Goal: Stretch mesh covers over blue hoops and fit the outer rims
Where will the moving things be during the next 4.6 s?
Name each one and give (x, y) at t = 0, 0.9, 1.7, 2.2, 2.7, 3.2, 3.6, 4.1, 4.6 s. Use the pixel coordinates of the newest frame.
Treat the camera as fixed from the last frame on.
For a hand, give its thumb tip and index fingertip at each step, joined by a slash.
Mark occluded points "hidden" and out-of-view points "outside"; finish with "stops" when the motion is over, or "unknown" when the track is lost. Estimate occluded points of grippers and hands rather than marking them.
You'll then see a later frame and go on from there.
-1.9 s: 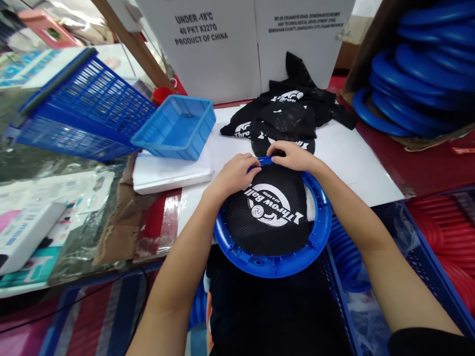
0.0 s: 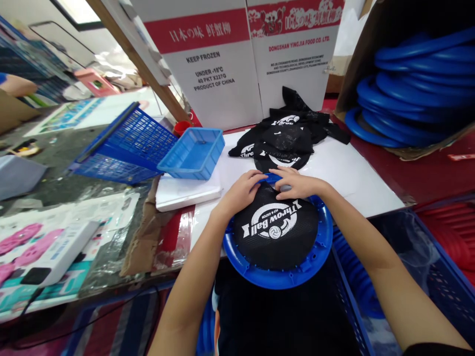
blue hoop with black Throw Ball mesh: (278, 228) (281, 217) (277, 220) stops
left hand: (259, 184)/(267, 181) (259, 191)/(258, 190) (261, 193)/(256, 193) (256, 181)/(258, 177) (255, 188)/(257, 187) (249, 182)/(250, 183) (249, 183)/(249, 180) (256, 197)/(253, 194) (249, 187)/(250, 189)
right hand: (275, 200)/(277, 198) (287, 195)/(292, 191) (287, 191)/(289, 186) (287, 175)/(288, 176) (286, 173)/(288, 177) (285, 173)/(286, 177) (285, 175)/(286, 178) (281, 188)/(275, 184) (279, 178)/(280, 179)

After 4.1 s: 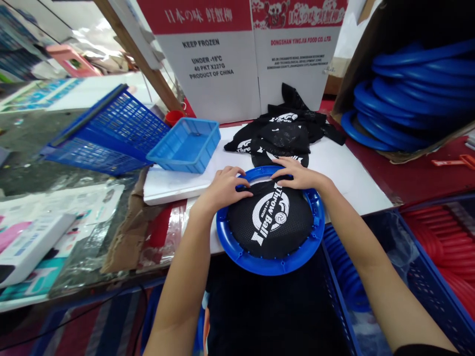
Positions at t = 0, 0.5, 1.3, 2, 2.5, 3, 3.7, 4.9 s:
left hand: (252, 193)/(249, 190) (245, 183)/(246, 185) (246, 177)/(248, 181) (248, 177)/(249, 180) (249, 176)/(249, 180) (246, 177)/(249, 180) (259, 185)/(258, 185) (255, 174)/(257, 178)
right hand: (278, 185)/(272, 182) (276, 175)/(277, 176) (278, 170)/(283, 175) (279, 171)/(283, 176) (279, 171)/(284, 176) (280, 172)/(284, 176) (273, 185)/(270, 184) (273, 173)/(275, 175)

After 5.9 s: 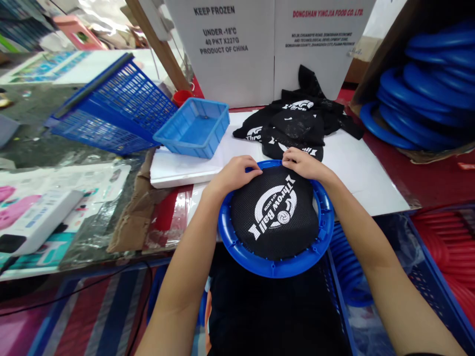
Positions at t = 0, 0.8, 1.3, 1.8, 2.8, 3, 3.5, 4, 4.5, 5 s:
left hand: (261, 171)/(261, 175) (270, 169)/(274, 165) (268, 167)/(267, 164) (265, 171)/(263, 174) (271, 187)/(266, 185) (270, 185)/(265, 183) (266, 170)/(265, 171) stops
right hand: (282, 162)/(283, 168) (274, 169)/(274, 171) (274, 166)/(273, 169) (287, 165)/(291, 167) (281, 185)/(282, 181) (286, 185)/(289, 180) (288, 168)/(288, 169) (286, 166)/(287, 170) (286, 165)/(284, 169) (288, 167)/(288, 171)

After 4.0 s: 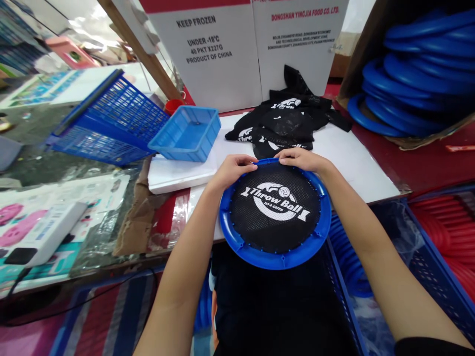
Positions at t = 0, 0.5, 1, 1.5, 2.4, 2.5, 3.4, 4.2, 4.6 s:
blue outer rim ring: hidden hidden hidden hidden hidden hidden hidden (423, 76) (401, 81)
left hand: (257, 168)/(258, 164) (256, 166)/(258, 164) (258, 166)/(258, 167) (265, 171)/(269, 167) (266, 163)/(268, 162) (266, 162)/(268, 164) (254, 164)/(257, 165) (254, 163)/(260, 162) (255, 162)/(259, 161)
right hand: (278, 163)/(279, 166) (278, 162)/(277, 166) (281, 163)/(281, 167) (273, 168)/(273, 169) (273, 163)/(270, 164) (273, 163)/(270, 165) (373, 72)/(373, 56) (414, 60)/(425, 36) (389, 94)/(390, 85)

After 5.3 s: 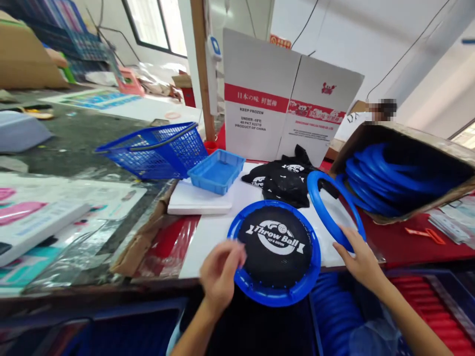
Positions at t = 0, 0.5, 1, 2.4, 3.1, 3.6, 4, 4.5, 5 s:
blue hoop with black Throw Ball mesh: (272, 251) (275, 244) (279, 252) (289, 271) (292, 270) (289, 271) (288, 270) (286, 270) (289, 263)
blue outer rim ring: (335, 213) (288, 237) (291, 221) (293, 262) (296, 261) (293, 262) (292, 262) (291, 262) (293, 257)
left hand: (239, 245)/(245, 251) (282, 291)/(279, 268) (318, 291)/(316, 269) (321, 323)/(335, 298) (322, 315)/(338, 297) (320, 318)/(335, 290) (317, 315)/(333, 286) (317, 313)/(335, 296) (308, 308)/(325, 292)
right hand: (336, 241)/(335, 222) (304, 278)/(287, 254) (341, 274)/(324, 254) (340, 355)/(307, 283) (339, 337)/(310, 282) (340, 334)/(311, 281) (339, 321)/(311, 283) (336, 319)/(310, 289) (325, 316)/(302, 288)

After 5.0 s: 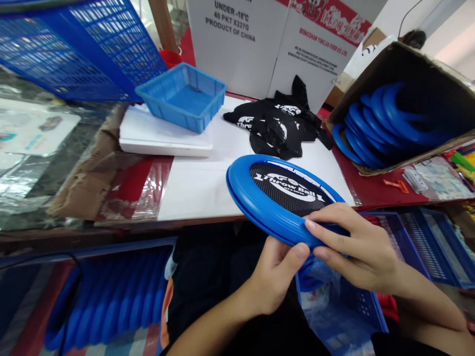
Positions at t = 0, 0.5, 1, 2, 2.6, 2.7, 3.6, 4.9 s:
blue hoop with black Throw Ball mesh: (287, 203) (286, 196) (284, 192) (269, 202) (266, 200) (266, 201) (262, 209) (274, 250)
blue outer rim ring: (289, 199) (287, 194) (284, 191) (269, 202) (266, 200) (266, 201) (262, 209) (273, 256)
left hand: (305, 243)/(319, 229) (283, 223)/(276, 236) (279, 223)/(271, 234) (256, 236)/(245, 238) (251, 235)/(239, 231) (251, 235)/(238, 226) (240, 240)/(227, 224) (234, 271)/(247, 254)
right hand: (318, 248)/(299, 226) (283, 245)/(277, 235) (278, 243)/(270, 235) (316, 224)/(308, 222) (311, 227)/(306, 220) (311, 226)/(304, 219) (311, 225)/(304, 215) (300, 272)/(293, 253)

